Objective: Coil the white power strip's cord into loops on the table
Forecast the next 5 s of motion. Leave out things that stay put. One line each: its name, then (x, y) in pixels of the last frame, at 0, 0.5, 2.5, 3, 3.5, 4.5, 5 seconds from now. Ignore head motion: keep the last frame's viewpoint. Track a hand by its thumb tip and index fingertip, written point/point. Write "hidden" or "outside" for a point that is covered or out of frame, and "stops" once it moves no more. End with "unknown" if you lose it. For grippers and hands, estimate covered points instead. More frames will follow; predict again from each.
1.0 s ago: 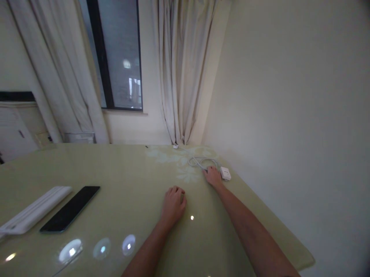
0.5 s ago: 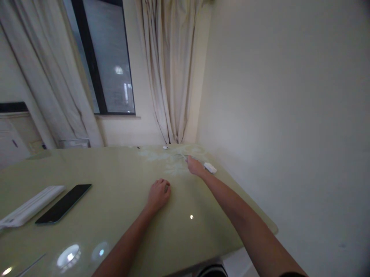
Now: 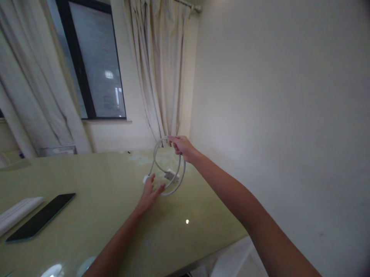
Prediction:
white power strip with cord: (172, 176) (169, 180) (155, 166) (165, 174) (166, 177) (162, 169) (162, 168)
left hand: (162, 183)/(157, 175) (160, 183)/(157, 180) (73, 130)/(78, 129) (79, 122)/(82, 120) (69, 121)/(74, 115) (99, 121)/(104, 119) (116, 139)/(119, 143)
right hand: (166, 135)/(170, 144) (162, 123)/(171, 132) (184, 126)/(185, 127) (177, 167)/(178, 165) (174, 219)/(182, 205) (169, 181)/(166, 181) (170, 164)/(166, 160)

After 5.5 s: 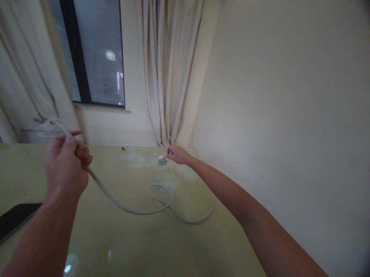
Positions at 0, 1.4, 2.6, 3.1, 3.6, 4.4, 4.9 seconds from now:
white power strip with cord: (162, 161) (102, 170) (54, 155) (4, 124) (107, 113) (163, 137) (146, 144)
right hand: (166, 157)/(167, 156) (161, 151)/(158, 159) (195, 150)/(195, 153) (255, 129)/(252, 131) (177, 141)/(172, 150) (159, 148)/(154, 168) (158, 147)/(153, 164)

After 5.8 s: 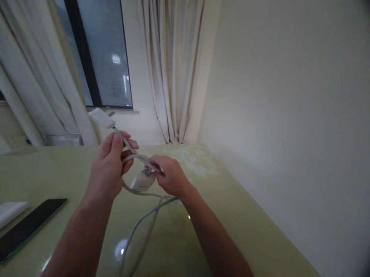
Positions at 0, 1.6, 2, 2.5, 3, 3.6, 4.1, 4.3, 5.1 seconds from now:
white power strip with cord: (143, 180) (255, 130) (272, 131) (246, 120) (239, 126) (233, 127) (249, 123) (252, 126) (140, 184)
left hand: (124, 132)/(129, 137) (103, 152)/(97, 160) (104, 152)/(103, 155) (173, 172)/(175, 175) (177, 189)/(182, 191) (171, 190)/(179, 196) (136, 141)/(134, 143) (112, 143)/(108, 143) (104, 131)/(104, 129)
right hand: (153, 169)/(146, 168) (226, 132)/(221, 138) (250, 131)/(243, 139) (231, 128)/(223, 134) (227, 129)/(221, 139) (223, 129)/(220, 142) (238, 133)/(233, 140) (238, 135)/(232, 140) (158, 181)/(157, 185)

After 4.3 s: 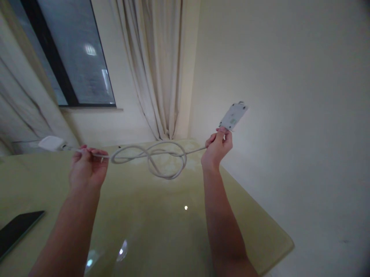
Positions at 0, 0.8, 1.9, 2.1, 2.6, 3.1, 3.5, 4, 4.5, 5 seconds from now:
white power strip with cord: (234, 117) (126, 184) (135, 149) (148, 140) (145, 140) (132, 142) (121, 132) (133, 131) (84, 128) (144, 132)
left hand: (92, 145)/(87, 146) (77, 133)/(76, 131) (100, 132)/(100, 135) (119, 143)/(114, 132) (125, 145)/(128, 139) (139, 152)/(139, 149) (134, 140)/(141, 143) (142, 143)/(142, 144) (87, 131)/(105, 136) (128, 136)/(144, 144)
right hand: (222, 126)/(217, 132) (146, 179)/(146, 184) (141, 159)/(141, 160) (151, 153)/(150, 152) (148, 151)/(145, 155) (143, 148)/(141, 144) (143, 148)/(142, 144) (148, 145)/(152, 143) (110, 180)/(123, 175) (140, 152)/(143, 158)

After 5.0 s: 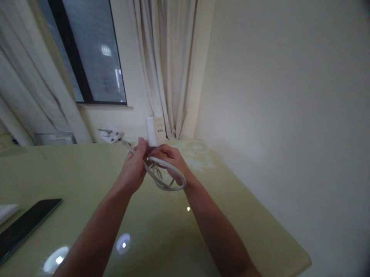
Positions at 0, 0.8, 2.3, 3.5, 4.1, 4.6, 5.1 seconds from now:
white power strip with cord: (156, 131) (191, 128) (191, 132) (129, 163) (124, 166) (104, 173) (104, 180)
left hand: (141, 134)/(155, 142) (140, 147)/(133, 152) (167, 167)/(168, 171) (108, 157)/(110, 155) (155, 163)/(153, 165) (126, 167)/(127, 168) (139, 198)/(153, 185)
right hand: (151, 150)/(153, 156) (181, 136)/(180, 144) (181, 139)/(181, 147) (132, 168)/(138, 168) (148, 212)/(147, 206) (162, 185)/(161, 187) (168, 178)/(166, 180)

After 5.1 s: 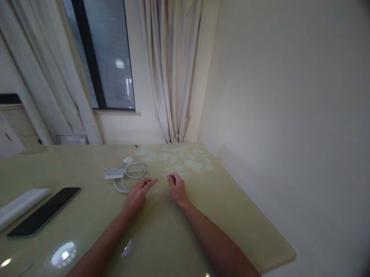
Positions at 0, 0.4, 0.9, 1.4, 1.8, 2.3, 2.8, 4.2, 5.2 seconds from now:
white power strip with cord: (114, 173) (114, 173) (124, 175) (161, 180) (159, 173) (160, 177) (173, 178) (164, 175) (177, 172)
left hand: (143, 191)/(155, 181) (139, 182)/(137, 179) (141, 179)/(143, 183) (131, 171)/(134, 180) (143, 184)/(134, 178) (148, 178)/(148, 177) (153, 159)/(149, 166) (151, 148)/(153, 149) (136, 165)/(136, 170)
right hand: (168, 176)/(167, 178) (169, 176)/(167, 178) (172, 176)/(170, 177) (172, 176)/(167, 178) (163, 183)/(164, 174) (156, 187)/(155, 190) (162, 148)/(164, 148) (158, 158)/(164, 151) (179, 146)/(181, 145)

